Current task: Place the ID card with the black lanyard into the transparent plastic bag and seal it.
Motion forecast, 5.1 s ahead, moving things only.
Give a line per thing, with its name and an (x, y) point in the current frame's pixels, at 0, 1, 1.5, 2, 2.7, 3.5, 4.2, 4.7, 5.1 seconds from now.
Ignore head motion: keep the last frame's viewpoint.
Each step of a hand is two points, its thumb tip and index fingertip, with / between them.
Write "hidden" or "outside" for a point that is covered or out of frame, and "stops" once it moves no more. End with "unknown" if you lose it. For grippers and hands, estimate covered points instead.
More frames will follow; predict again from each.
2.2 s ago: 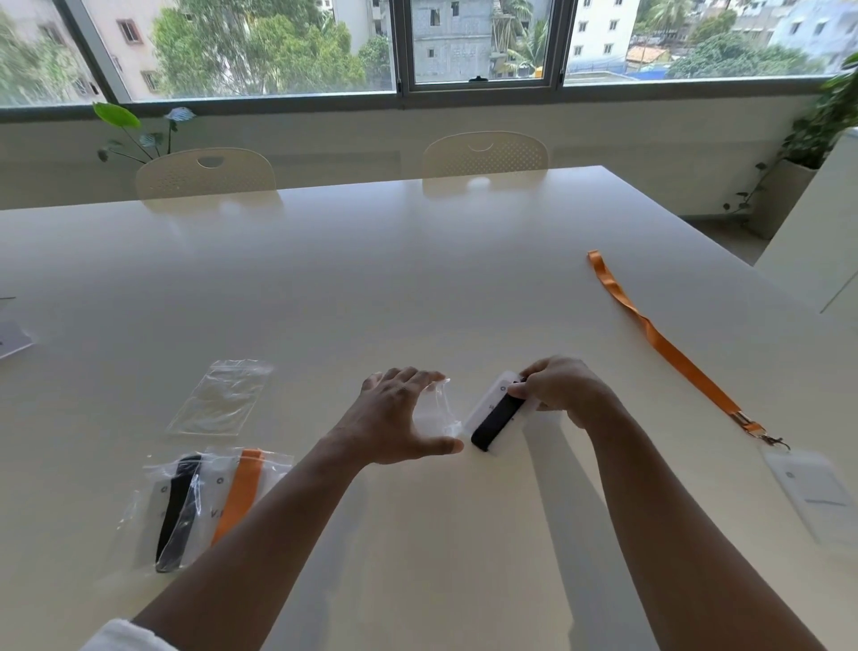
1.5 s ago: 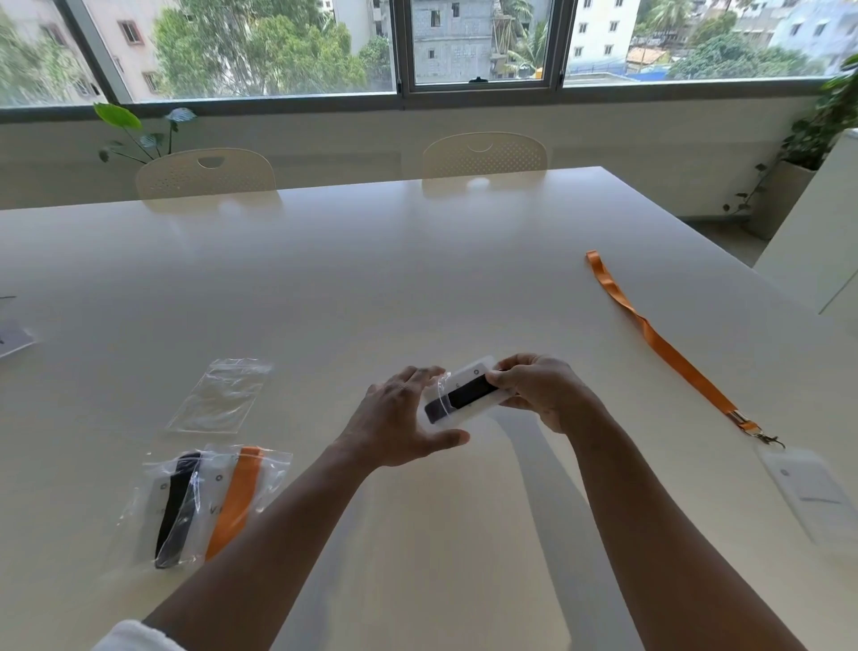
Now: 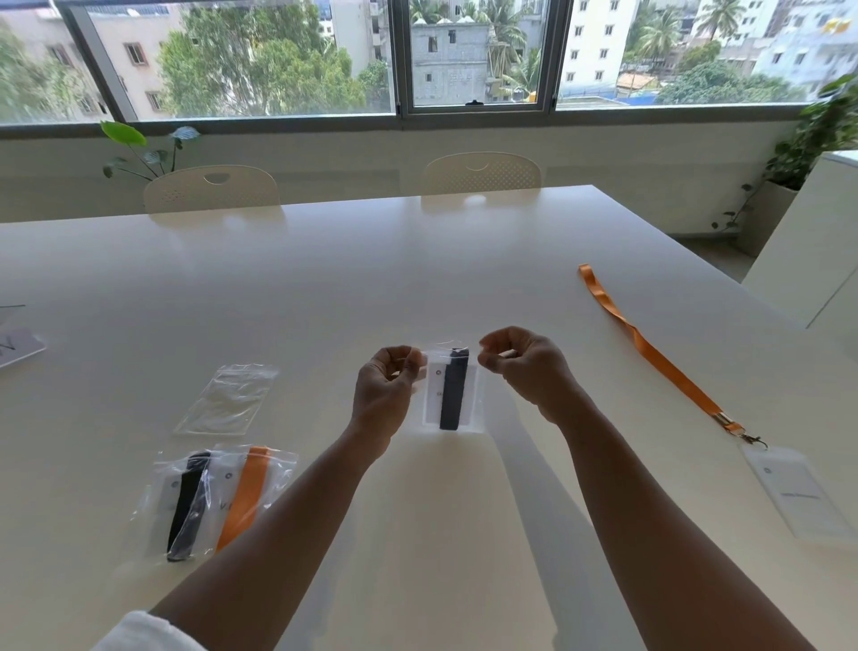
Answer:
left hand: (417, 351)/(418, 353) (437, 361)/(436, 370) (434, 364)/(425, 377) (434, 360)/(431, 370) (447, 367)/(446, 359) (442, 363)/(442, 358) (419, 358)/(420, 363) (422, 355)/(426, 363) (418, 359)/(428, 366)
right hand: (479, 352)/(480, 343) (463, 363)/(471, 342) (466, 370)/(483, 351) (467, 365)/(468, 358) (464, 363)/(463, 363) (476, 360)/(473, 364) (481, 357)/(480, 362) (484, 359)/(481, 362) (487, 366)/(482, 367)

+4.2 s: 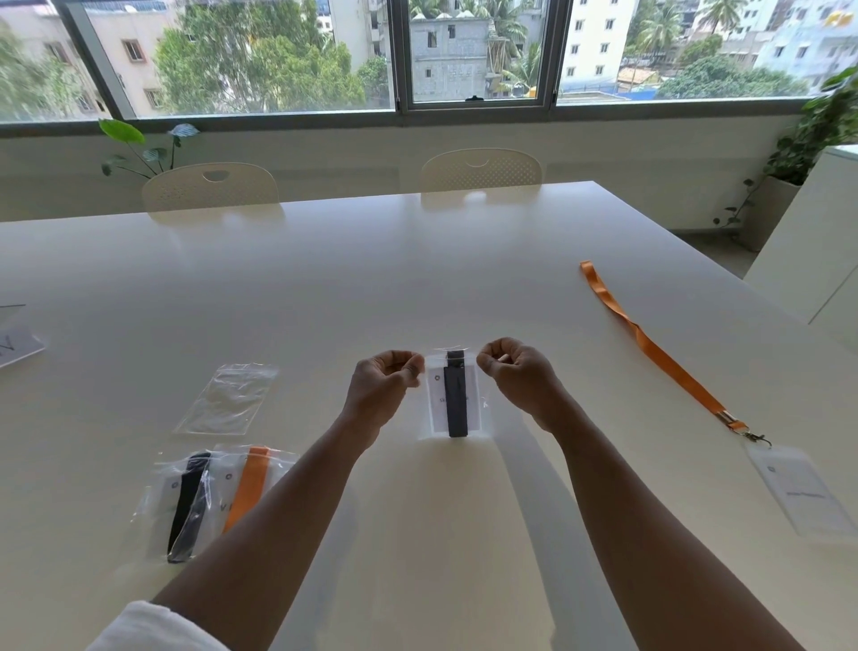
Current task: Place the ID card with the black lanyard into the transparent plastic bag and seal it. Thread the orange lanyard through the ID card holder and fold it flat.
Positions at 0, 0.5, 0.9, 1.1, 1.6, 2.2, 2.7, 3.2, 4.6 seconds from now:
ID card with black lanyard: (456, 396) (457, 399) (462, 399) (460, 403) (439, 424) (315, 487) (276, 518) (270, 525) (316, 492)
transparent plastic zip bag: (454, 396) (457, 399) (462, 400) (464, 404) (448, 427) (311, 499) (261, 535) (253, 543) (335, 491)
left hand: (420, 357)/(421, 362) (423, 354)/(427, 362) (419, 359)/(429, 365) (415, 358)/(423, 364) (384, 374)/(386, 382) (277, 416)/(279, 426) (251, 442)/(250, 455) (252, 450)/(246, 457) (579, 415)/(558, 381)
right hand: (483, 355)/(481, 361) (485, 358)/(482, 361) (488, 365)/(484, 366) (489, 370)/(485, 370) (462, 386)/(453, 387) (363, 428)/(357, 436) (336, 448)/(338, 447) (334, 448)/(349, 434) (678, 398)/(690, 387)

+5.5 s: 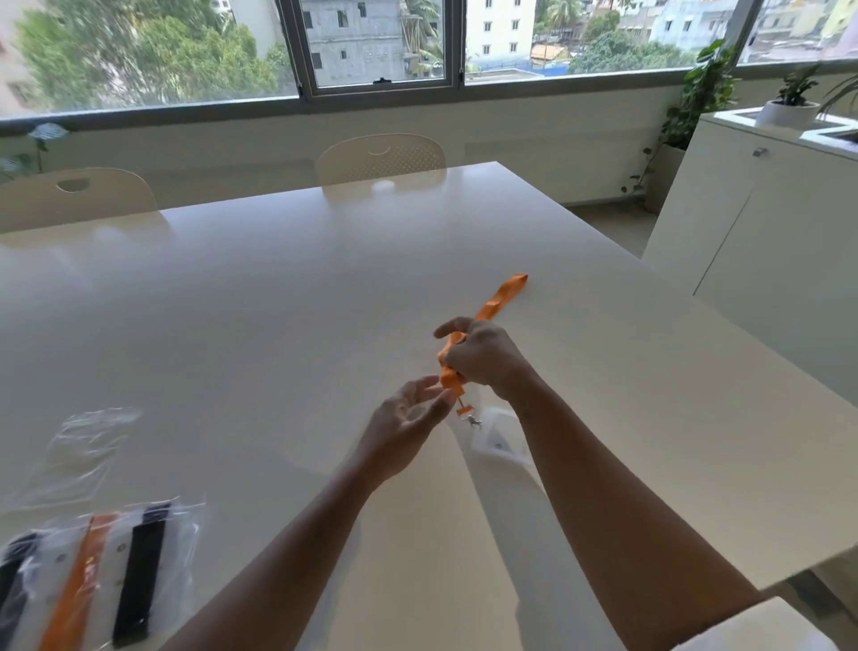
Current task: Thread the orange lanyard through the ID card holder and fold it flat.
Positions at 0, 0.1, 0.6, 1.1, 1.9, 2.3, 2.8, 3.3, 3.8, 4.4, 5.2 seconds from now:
ID card with orange lanyard: (501, 438) (465, 419) (383, 414) (344, 419) (288, 287) (262, 292) (303, 347) (324, 361) (292, 312) (275, 312) (359, 353)
left hand: (453, 395)/(442, 379) (445, 394)/(434, 379) (370, 397)/(368, 397) (332, 407)/(349, 402) (262, 280)/(279, 279) (248, 277)/(247, 273) (291, 330)/(291, 316) (311, 343)/(316, 349) (272, 306)/(281, 300) (257, 303)/(252, 300) (340, 336)/(341, 326)
right hand: (453, 355)/(434, 334) (430, 344)/(412, 331) (394, 300)/(366, 266) (385, 294)/(370, 257) (318, 355)/(309, 383) (300, 329)/(294, 356) (348, 274)/(337, 288) (350, 302)/(336, 315) (319, 353)/(312, 348) (307, 352)/(304, 367) (360, 310)/(365, 317)

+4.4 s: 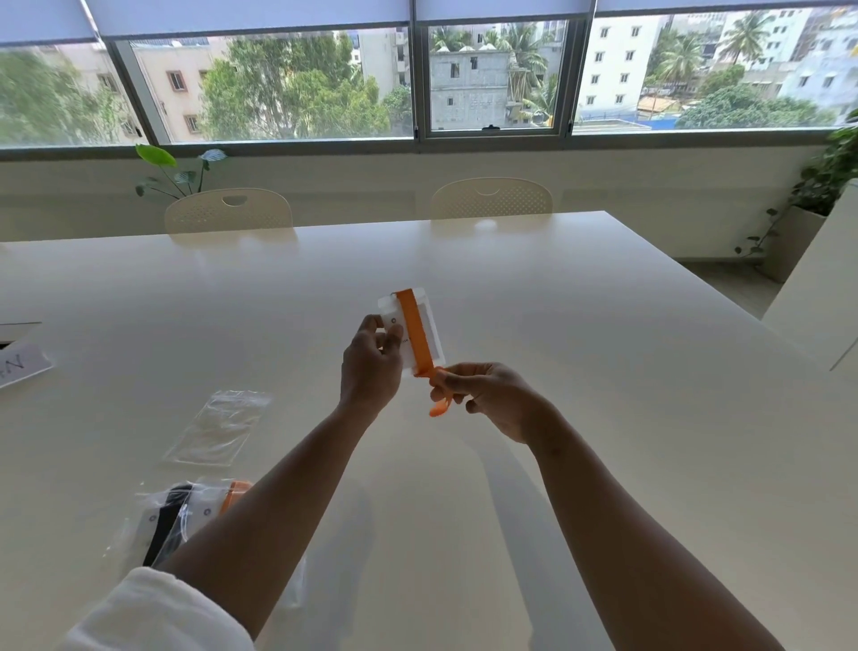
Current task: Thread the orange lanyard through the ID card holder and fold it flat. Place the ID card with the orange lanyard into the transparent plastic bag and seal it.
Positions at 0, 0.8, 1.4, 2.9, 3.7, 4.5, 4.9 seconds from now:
ID card with orange lanyard: (413, 333) (477, 382) (567, 411) (615, 434) stops
transparent plastic zip bag: (219, 428) (219, 428) (219, 428) (219, 428) (227, 425) (253, 417) (333, 391)
left hand: (397, 322)/(389, 318) (464, 364)/(463, 354) (562, 398)/(542, 369) (510, 394)/(493, 361) (218, 406)/(197, 393) (232, 404)/(235, 400) (313, 395)/(292, 345)
right hand: (436, 373)/(431, 387) (487, 342)/(487, 349) (573, 396)/(575, 377) (547, 383)/(544, 384) (253, 422)/(242, 403) (267, 404)/(289, 360) (361, 390)/(355, 393)

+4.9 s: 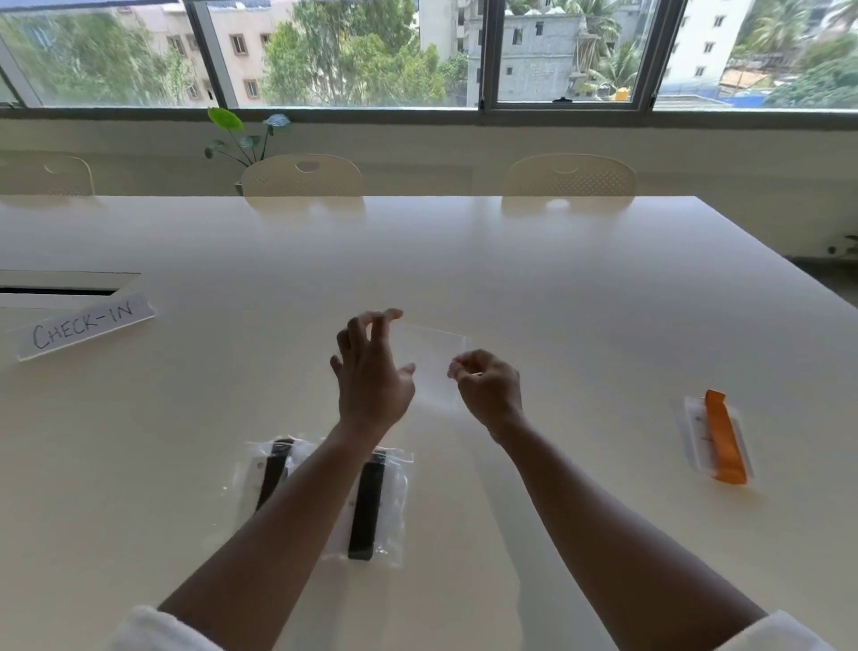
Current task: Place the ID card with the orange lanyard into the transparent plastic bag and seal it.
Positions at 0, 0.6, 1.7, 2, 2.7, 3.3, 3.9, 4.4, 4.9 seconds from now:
transparent plastic zip bag: (429, 365) (532, 397) (514, 407) (516, 408) (507, 402) (516, 406) (502, 402) (520, 398) (557, 415)
left hand: (412, 367)/(397, 316) (525, 415)/(532, 410) (528, 423)/(525, 425) (534, 428)/(529, 434) (526, 424)/(522, 425) (528, 429)/(523, 421) (525, 426)/(520, 431) (534, 420)/(529, 427) (577, 443)/(547, 383)
right hand: (458, 367)/(452, 369) (537, 416)/(528, 412) (535, 413)/(533, 411) (542, 415)/(540, 416) (529, 431)/(522, 415) (532, 422)/(548, 423) (525, 432)/(518, 411) (532, 427)/(529, 395) (535, 441)/(545, 386)

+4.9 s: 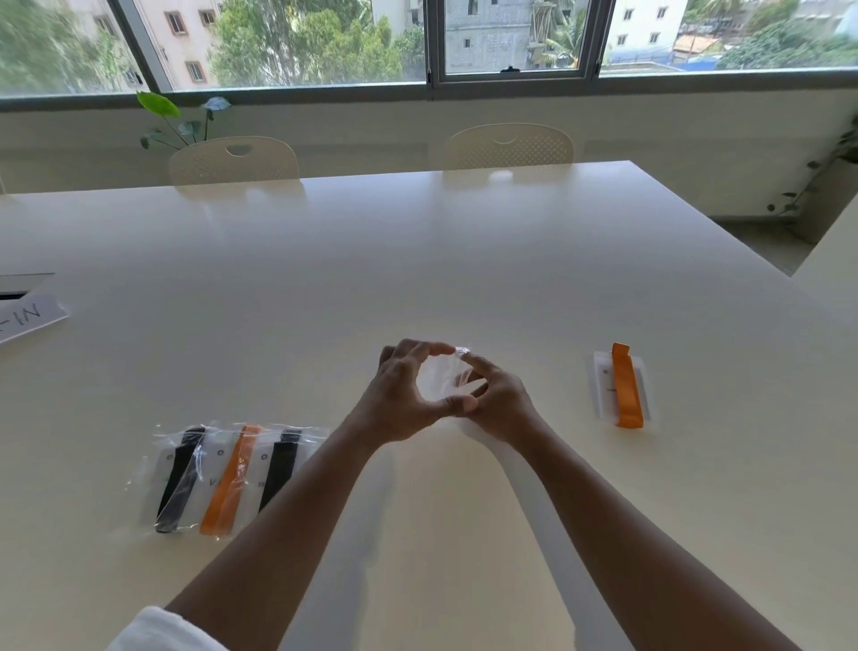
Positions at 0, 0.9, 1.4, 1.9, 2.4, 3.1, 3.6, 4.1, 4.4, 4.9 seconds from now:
ID card with orange lanyard: (623, 388) (623, 388) (620, 389) (551, 404) (533, 381) (500, 372) (487, 379) (497, 377) (495, 370) (498, 363)
transparent plastic zip bag: (444, 375) (468, 396) (482, 403) (482, 404) (483, 403) (474, 420) (482, 385) (495, 379) (494, 373) (497, 363)
left hand: (475, 401)/(453, 347) (493, 429)/(480, 358) (506, 436)/(493, 363) (507, 438)/(487, 364) (515, 433)/(489, 360) (474, 353)/(477, 362) (464, 325)/(473, 329) (468, 325)/(478, 328) (463, 321)/(472, 321) (461, 323)/(462, 326)
right hand: (444, 404)/(456, 351) (556, 348)/(553, 335) (618, 373)/(623, 349) (578, 383)/(583, 384) (568, 364)/(569, 365) (527, 352)/(534, 347) (498, 336)/(506, 343) (500, 327)/(502, 331) (512, 319)/(518, 315) (526, 333)/(530, 323)

